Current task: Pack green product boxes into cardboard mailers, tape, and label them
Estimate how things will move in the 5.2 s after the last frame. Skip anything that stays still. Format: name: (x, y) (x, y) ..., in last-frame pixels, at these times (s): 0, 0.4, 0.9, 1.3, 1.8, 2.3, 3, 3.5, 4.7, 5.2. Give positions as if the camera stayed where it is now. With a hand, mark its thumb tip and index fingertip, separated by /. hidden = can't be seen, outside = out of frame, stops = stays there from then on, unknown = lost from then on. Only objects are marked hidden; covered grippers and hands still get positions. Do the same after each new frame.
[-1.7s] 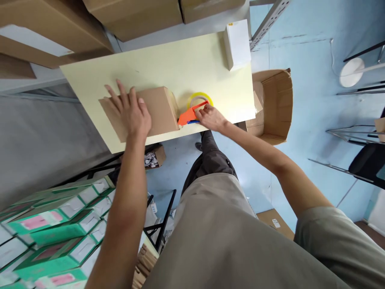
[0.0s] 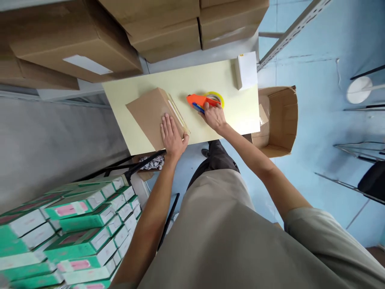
brown cardboard mailer box: (156, 117) (156, 120) (159, 122) (161, 121) (163, 115) (168, 124) (166, 109) (167, 110) (113, 106) (113, 106)
orange and blue tape dispenser: (212, 112) (212, 101) (212, 102) (212, 102) (212, 102) (212, 102) (212, 102) (212, 102) (173, 54) outside
left hand: (186, 134)/(171, 116) (187, 133)/(171, 118) (189, 141)/(174, 120) (173, 114)/(159, 94) (124, 94)/(132, 109) (151, 126)/(150, 128) (147, 129)/(139, 116) (155, 132)/(144, 117) (141, 71)/(147, 72) outside

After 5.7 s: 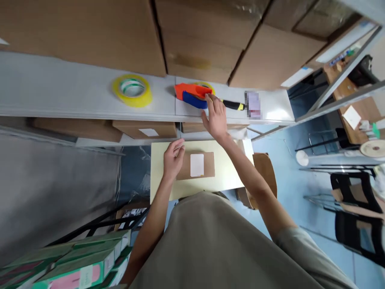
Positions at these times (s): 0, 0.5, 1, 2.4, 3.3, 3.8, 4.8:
brown cardboard mailer box: (196, 165) (204, 163) (225, 158) (232, 155) stops
white shipping label: hidden hidden hidden (248, 147) (248, 157) (248, 158) (251, 160)
left hand: (183, 146)/(181, 141) (196, 168)/(191, 164) (220, 160)/(210, 153) (247, 144)/(245, 146) (243, 160)/(244, 154) stops
right hand: (203, 113)/(203, 98) (216, 171)/(217, 167) (243, 160)/(241, 158) (251, 148)/(249, 149) (253, 162)/(250, 166) (252, 172)/(249, 175) (252, 165)/(255, 169)

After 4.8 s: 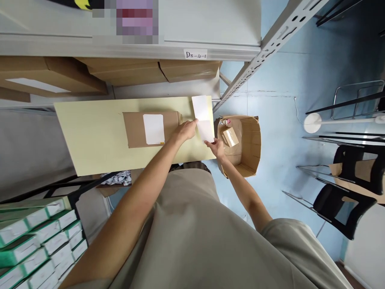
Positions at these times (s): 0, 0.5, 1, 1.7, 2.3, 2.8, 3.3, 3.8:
white shipping label: (206, 132) (204, 131) (205, 131) (207, 136) (150, 147) (62, 146) (23, 163) (32, 157)
left hand: (190, 133)/(198, 122) (192, 122)/(197, 117) (197, 121)/(195, 118) (201, 119)/(199, 128) (141, 144)/(141, 150) (17, 149)/(34, 127) (20, 187)/(26, 170) (30, 193)/(19, 163)
right hand: (203, 139)/(209, 144) (203, 136)/(204, 141) (201, 138)/(204, 144) (205, 145)/(208, 148) (169, 139)/(169, 141) (82, 163)/(85, 147) (24, 188)/(29, 149) (43, 188)/(39, 154)

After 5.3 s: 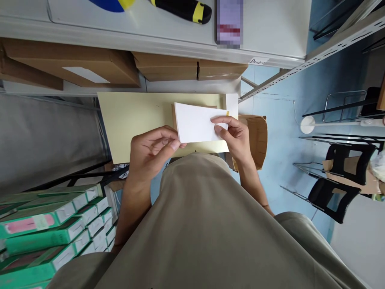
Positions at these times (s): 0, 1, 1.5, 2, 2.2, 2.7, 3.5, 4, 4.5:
white shipping label: (200, 124) (162, 137) (144, 143) (134, 138) (142, 131) (175, 122) (194, 137) (206, 134) (199, 129)
white label backing paper: hidden (149, 139) (103, 129) (68, 122) hidden hidden hidden hidden hidden
left hand: (182, 140)/(180, 144) (148, 140)/(149, 140) unknown
right hand: (214, 125)/(210, 122) (161, 140)/(171, 147) (146, 141)/(160, 146) (140, 136)/(153, 142) (146, 135)/(152, 139) (174, 142)/(176, 140) (208, 150)/(208, 152) (216, 133)/(214, 135) (209, 127)/(209, 130)

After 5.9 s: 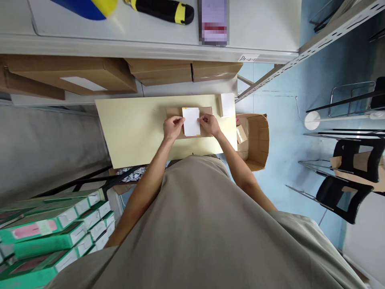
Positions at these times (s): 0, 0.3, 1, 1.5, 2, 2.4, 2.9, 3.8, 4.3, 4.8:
brown cardboard mailer box: (189, 122) (189, 122) (189, 122) (189, 122) (189, 122) (189, 122) (189, 122) (189, 122) (193, 137) (199, 139)
left hand: (183, 118)/(184, 119) (184, 120)/(184, 121) (184, 120)/(185, 122) (184, 121)/(185, 123) (189, 124)/(185, 123) (183, 117)/(181, 117) (184, 125)/(185, 114) (181, 144)/(174, 129) (175, 144)/(173, 135) (192, 140)/(189, 136)
right hand: (198, 118)/(200, 122) (199, 120)/(199, 123) (199, 121)/(199, 123) (199, 121)/(199, 124) (193, 130)/(197, 124) (185, 122)/(189, 108) (189, 131)/(190, 118) (211, 133)/(221, 127) (211, 144)/(214, 138) (224, 142)/(224, 145)

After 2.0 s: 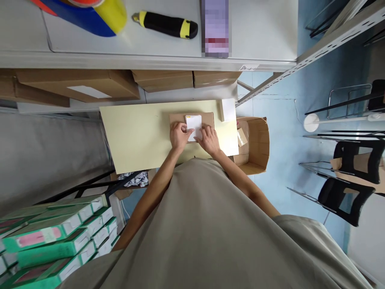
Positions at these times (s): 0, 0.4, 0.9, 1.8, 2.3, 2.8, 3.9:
brown cardboard mailer box: (192, 127) (192, 127) (192, 127) (192, 127) (195, 142) (201, 144) (251, 133)
left hand: (191, 129)/(187, 128) (186, 123)/(184, 123) (186, 130)/(187, 120) (184, 150)/(177, 135) (178, 150)/(175, 140) (195, 145)/(191, 141) (269, 139)/(269, 135)
right hand: (195, 135)/(199, 130) (188, 127)/(191, 114) (191, 136)/(192, 123) (213, 138)/(222, 132) (213, 149)/(216, 143) (226, 146)/(226, 150) (275, 142)/(272, 143)

